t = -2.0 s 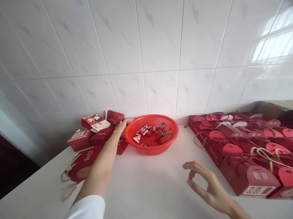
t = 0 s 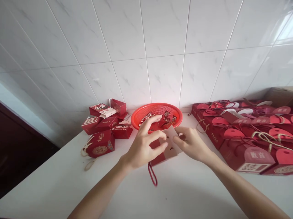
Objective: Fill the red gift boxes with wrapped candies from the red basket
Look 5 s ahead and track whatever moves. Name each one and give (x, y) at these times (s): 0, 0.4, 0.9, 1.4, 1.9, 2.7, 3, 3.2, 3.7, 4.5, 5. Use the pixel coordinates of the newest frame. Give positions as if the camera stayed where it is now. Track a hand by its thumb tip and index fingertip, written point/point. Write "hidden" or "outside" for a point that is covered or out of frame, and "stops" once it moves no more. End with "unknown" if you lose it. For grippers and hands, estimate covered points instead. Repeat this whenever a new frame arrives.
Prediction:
left hand: (165, 141)/(164, 143) (150, 144)/(159, 134) (148, 137)/(152, 131) (164, 130)/(170, 129) (167, 121)/(169, 120) (157, 135)/(163, 135) (162, 131)/(162, 133) (163, 112)/(165, 112) (159, 128)/(160, 129) (162, 131)/(168, 126) (168, 122)/(167, 124)
right hand: (174, 137)/(184, 141) (176, 137)/(184, 138) (173, 133)/(176, 140) (168, 109)/(170, 113) (173, 109)/(173, 110) (171, 105)/(173, 109) (169, 110)/(172, 107) (169, 109)/(172, 109) (171, 108)/(174, 110) stops

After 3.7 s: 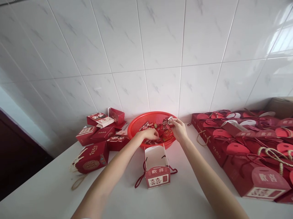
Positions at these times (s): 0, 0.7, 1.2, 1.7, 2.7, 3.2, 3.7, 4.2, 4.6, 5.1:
handful of wrapped candies: (170, 122) (169, 123) (170, 122) (171, 124) (165, 128) (164, 129) (166, 125) stops
left hand: (157, 140)/(157, 141) (160, 144)/(167, 138) (166, 133)/(166, 136) (164, 144)/(165, 145) (150, 129)/(149, 126) (154, 133)/(156, 129) (155, 124)/(157, 117) (148, 134)/(153, 132) (151, 142)/(152, 140) (159, 124)/(158, 124)
right hand: (169, 120)/(172, 121) (169, 121)/(172, 122) (169, 120)/(173, 122) (170, 120)/(174, 122) (162, 123)/(167, 125) (162, 123)/(165, 125) (166, 121)/(168, 123) stops

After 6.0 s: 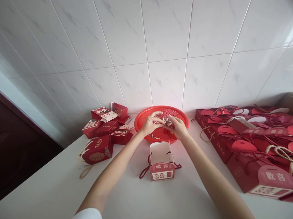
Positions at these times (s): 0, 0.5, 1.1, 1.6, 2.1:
left hand: (165, 125)/(165, 124) (156, 121)/(157, 120) (158, 128)/(156, 127) (156, 130)/(157, 129) (158, 129)/(161, 127)
right hand: (166, 115)/(168, 119) (166, 117)/(172, 118) (168, 116)/(173, 118) stops

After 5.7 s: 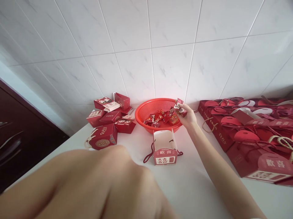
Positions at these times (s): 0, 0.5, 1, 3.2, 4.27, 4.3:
handful of wrapped candies: (178, 109) (178, 109) (176, 109) (162, 139) (171, 149) (171, 149)
right hand: (178, 105)/(182, 106) (178, 105)/(183, 107) (176, 105)/(180, 106) (162, 132)/(158, 137) (216, 137)/(207, 130) (219, 139)/(210, 133)

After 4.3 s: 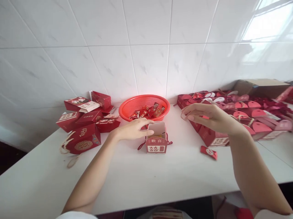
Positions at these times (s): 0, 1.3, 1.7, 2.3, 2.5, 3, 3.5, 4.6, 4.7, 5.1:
red gift box with red cord handles: (157, 139) (157, 139) (157, 139) (163, 141) (163, 141) (162, 142) (158, 143) (171, 137) stops
left hand: (154, 131)/(155, 123) (145, 120)/(147, 120) (145, 123)/(147, 120) (158, 136)/(163, 130) (159, 133)/(161, 128) (161, 133)/(162, 128) (157, 132)/(150, 136) (146, 119)/(149, 117) (150, 119)/(153, 115) (166, 118)/(168, 109)
right hand: (188, 117)/(183, 115) (165, 108)/(161, 100) (163, 113)/(159, 104) (164, 134)/(162, 121) (164, 136)/(164, 119) (167, 134)/(161, 134) (167, 129)/(173, 138) (186, 119)/(182, 118) (186, 117)/(182, 117) (160, 114)/(166, 117)

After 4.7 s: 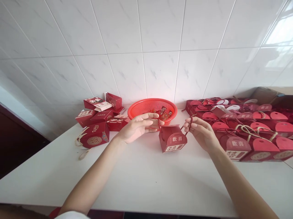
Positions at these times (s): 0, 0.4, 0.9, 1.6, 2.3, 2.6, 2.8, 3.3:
red gift box with red cord handles: (173, 139) (174, 139) (172, 131) (174, 137) (177, 140) (177, 140) (177, 141) (197, 142)
left hand: (154, 122)/(158, 118) (170, 122)/(173, 114) (170, 127)/(167, 117) (173, 135)/(168, 133) (178, 139)/(170, 138) (179, 140)/(168, 138) (180, 139)/(171, 138) (169, 133)/(173, 134)
right hand: (191, 123)/(187, 122) (164, 118)/(170, 121) (165, 111)/(170, 115) (171, 121)/(177, 122) (180, 122)/(179, 123) (178, 122)/(180, 124) (179, 123)/(180, 125) (215, 118)/(216, 120)

